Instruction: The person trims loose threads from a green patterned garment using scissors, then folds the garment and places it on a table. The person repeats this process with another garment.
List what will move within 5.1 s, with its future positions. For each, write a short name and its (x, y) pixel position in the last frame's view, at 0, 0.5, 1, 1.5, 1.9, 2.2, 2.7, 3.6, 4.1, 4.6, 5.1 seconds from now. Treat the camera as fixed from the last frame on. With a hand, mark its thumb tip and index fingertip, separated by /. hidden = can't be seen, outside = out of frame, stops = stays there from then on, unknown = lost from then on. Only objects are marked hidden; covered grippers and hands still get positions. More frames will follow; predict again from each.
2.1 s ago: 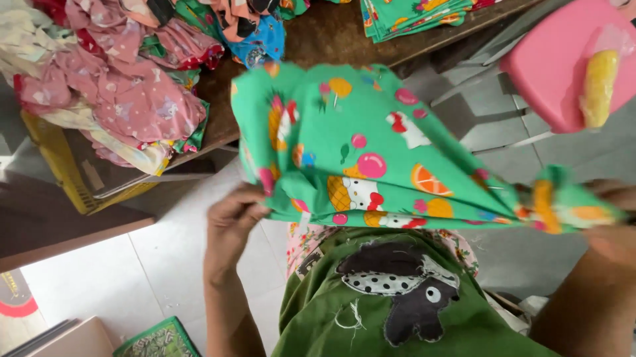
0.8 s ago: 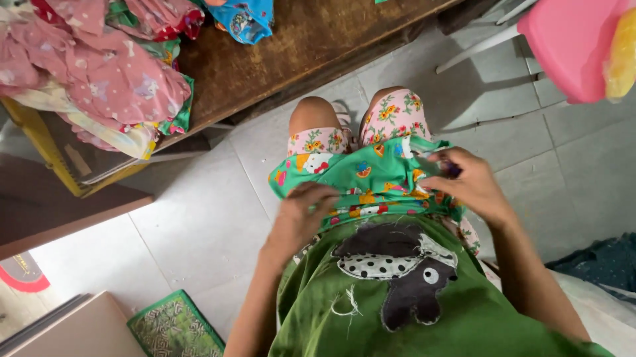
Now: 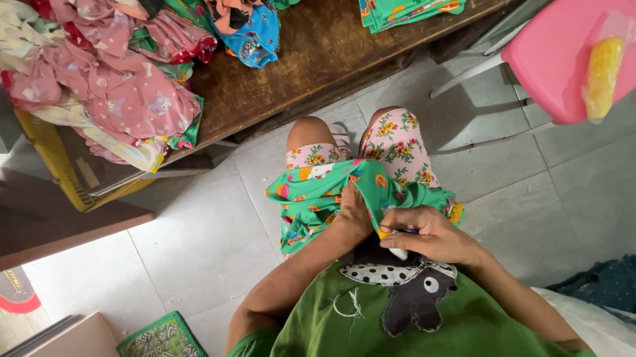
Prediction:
green cartoon-and-fruit print shirt: (353, 198) (374, 194) (377, 213) (381, 201) (382, 207) (383, 205) (374, 208) (378, 199) (381, 199) (382, 199) (375, 204)
blue-handled thread snips: (405, 230) (462, 158) (431, 182) (457, 148) (432, 161) (440, 153) (426, 170) (418, 180) (424, 178) (432, 163) (427, 180)
left hand: (378, 206)/(375, 197) (368, 203)/(371, 196) (397, 199)/(403, 188) (372, 187)/(379, 179) (382, 209)/(382, 189) (377, 194)/(381, 188) (382, 188)/(390, 181) (387, 178)/(395, 170) (388, 177)/(397, 171) (387, 175)/(395, 166) (388, 183)/(393, 174)
right hand: (384, 240)/(385, 239) (437, 160)/(443, 162) (389, 195)/(414, 193) (423, 157)/(428, 151) (403, 177)/(402, 166) (415, 169)/(417, 165) (391, 179)/(399, 175) (407, 184)/(404, 183) (409, 180)/(407, 187) (422, 169)/(422, 175) (396, 184)/(404, 177)

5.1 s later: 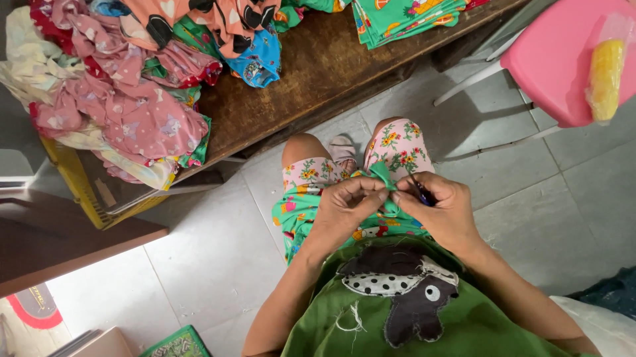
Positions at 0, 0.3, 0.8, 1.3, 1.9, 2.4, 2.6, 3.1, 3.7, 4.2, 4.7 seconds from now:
green cartoon-and-fruit print shirt: (373, 216) (372, 217) (378, 214) (376, 212) (378, 211) (378, 210) (376, 214) (371, 215) (350, 213) (339, 196) (339, 167)
blue-handled thread snips: (422, 191) (430, 195) (436, 183) (422, 192) (423, 189) (424, 191) (430, 177) (435, 178) (439, 158) hidden hidden
left hand: (384, 196)/(389, 187) (388, 193)/(391, 186) (392, 189)/(394, 180) (395, 186)/(390, 175) (395, 187)/(390, 177) (390, 183)/(393, 170) (385, 183)/(391, 146) (381, 179)/(384, 178) (241, 214)/(249, 212) (197, 199)/(211, 202) (208, 209)/(216, 209)
right hand: (393, 196)/(400, 188) (398, 195)/(404, 181) (412, 185)/(412, 178) (405, 191)/(408, 193) (412, 190)/(411, 201) (401, 190)/(407, 188) (412, 193)/(410, 195) (416, 192)/(416, 191) (421, 161)/(427, 164) (510, 140)/(506, 146) (564, 187)/(568, 199)

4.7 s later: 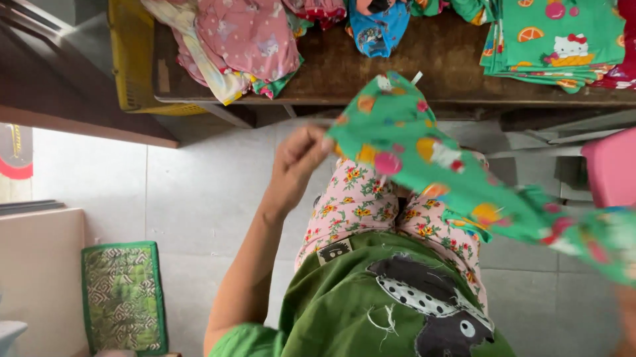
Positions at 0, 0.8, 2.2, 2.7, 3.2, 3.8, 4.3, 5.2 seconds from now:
green cartoon-and-fruit print shirt: (442, 169) (396, 185) (383, 176) (380, 169) stops
blue-handled thread snips: hidden (360, 190) (397, 179) (383, 198) (379, 207) (372, 206) (377, 196) (379, 205)
left hand: (331, 144)/(333, 148) (316, 229)/(332, 227) (333, 214)/(337, 210) (342, 205)/(345, 202) (347, 206)/(350, 200) (349, 208)/(352, 201) (345, 205)/(349, 200) (342, 199)/(347, 196)
right hand: (629, 287)/(625, 299) (346, 193)/(355, 193) (383, 187)/(381, 186) (358, 204)/(360, 192) (358, 203)/(357, 197) (359, 202)/(361, 203) (370, 197)/(370, 188) (371, 210)/(377, 197)

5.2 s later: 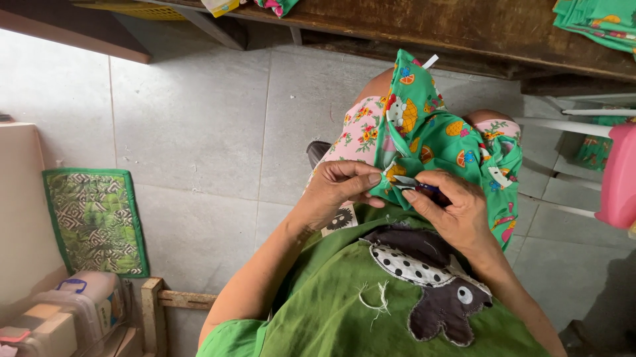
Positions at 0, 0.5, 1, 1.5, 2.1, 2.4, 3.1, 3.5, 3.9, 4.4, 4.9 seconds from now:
blue-handled thread snips: (417, 186) (418, 187) (422, 190) (423, 193) (426, 190) (421, 197) (413, 197) (423, 177) (439, 174) (436, 181) (425, 193)
left hand: (379, 179)/(384, 175) (382, 182)/(387, 177) (384, 180)/(388, 175) (380, 183)/(383, 179) (381, 187)/(385, 183) (382, 185)/(384, 179) (382, 187)/(386, 182) (392, 203)/(398, 193) (372, 187)/(362, 192) (369, 172)/(372, 178) (383, 183)/(369, 179)
right hand: (406, 192)/(416, 177) (407, 190)/(414, 180) (403, 198)/(415, 186) (403, 200)/(420, 185) (407, 200)/(415, 185) (404, 207)/(412, 195) (395, 205)/(406, 185) (400, 187)/(403, 191) (409, 185)/(408, 182) (407, 185)/(410, 179) (401, 190)/(406, 187)

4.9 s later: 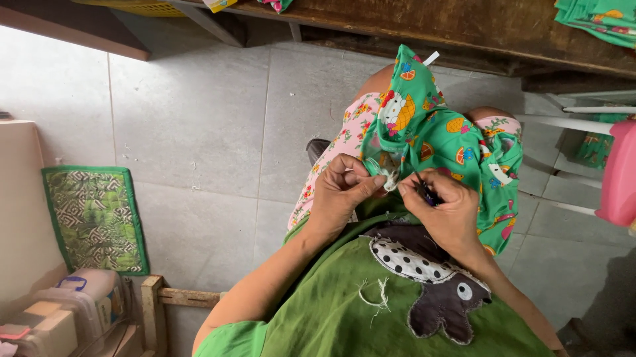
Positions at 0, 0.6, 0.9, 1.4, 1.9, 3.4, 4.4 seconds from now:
green cartoon-and-fruit print shirt: (442, 147) (442, 147) (442, 147) (439, 145) (440, 148) (446, 158) (487, 175)
blue-handled thread snips: (424, 189) (409, 186) (407, 185) (444, 170) (400, 184) (512, 37) (510, 12)
left hand: (382, 179)/(368, 175) (375, 174)/(366, 167) (376, 174)/(369, 167) (367, 175)/(364, 167) (369, 173)/(367, 166) (389, 187)/(385, 177) (383, 140)/(381, 143)
right hand: (400, 186)/(406, 183) (400, 193)/(413, 176) (397, 193)/(410, 175) (429, 171)/(433, 165) (393, 195)/(405, 179) (505, 39)/(529, 22) (590, 228)/(596, 232)

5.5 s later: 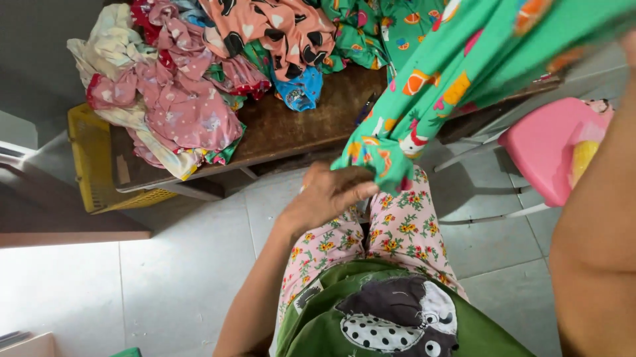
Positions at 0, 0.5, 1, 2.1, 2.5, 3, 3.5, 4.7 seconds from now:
green cartoon-and-fruit print shirt: (457, 74) (463, 95) (454, 103) (348, 217) (368, 190) (378, 183) (373, 177) (392, 171)
left hand: (382, 188)/(375, 176) (329, 103)/(327, 100) (274, 45)/(268, 29) (333, 193)/(343, 189) (316, 213)/(315, 196) (312, 175)/(315, 169) (315, 176)/(312, 167) (325, 137)/(324, 147)

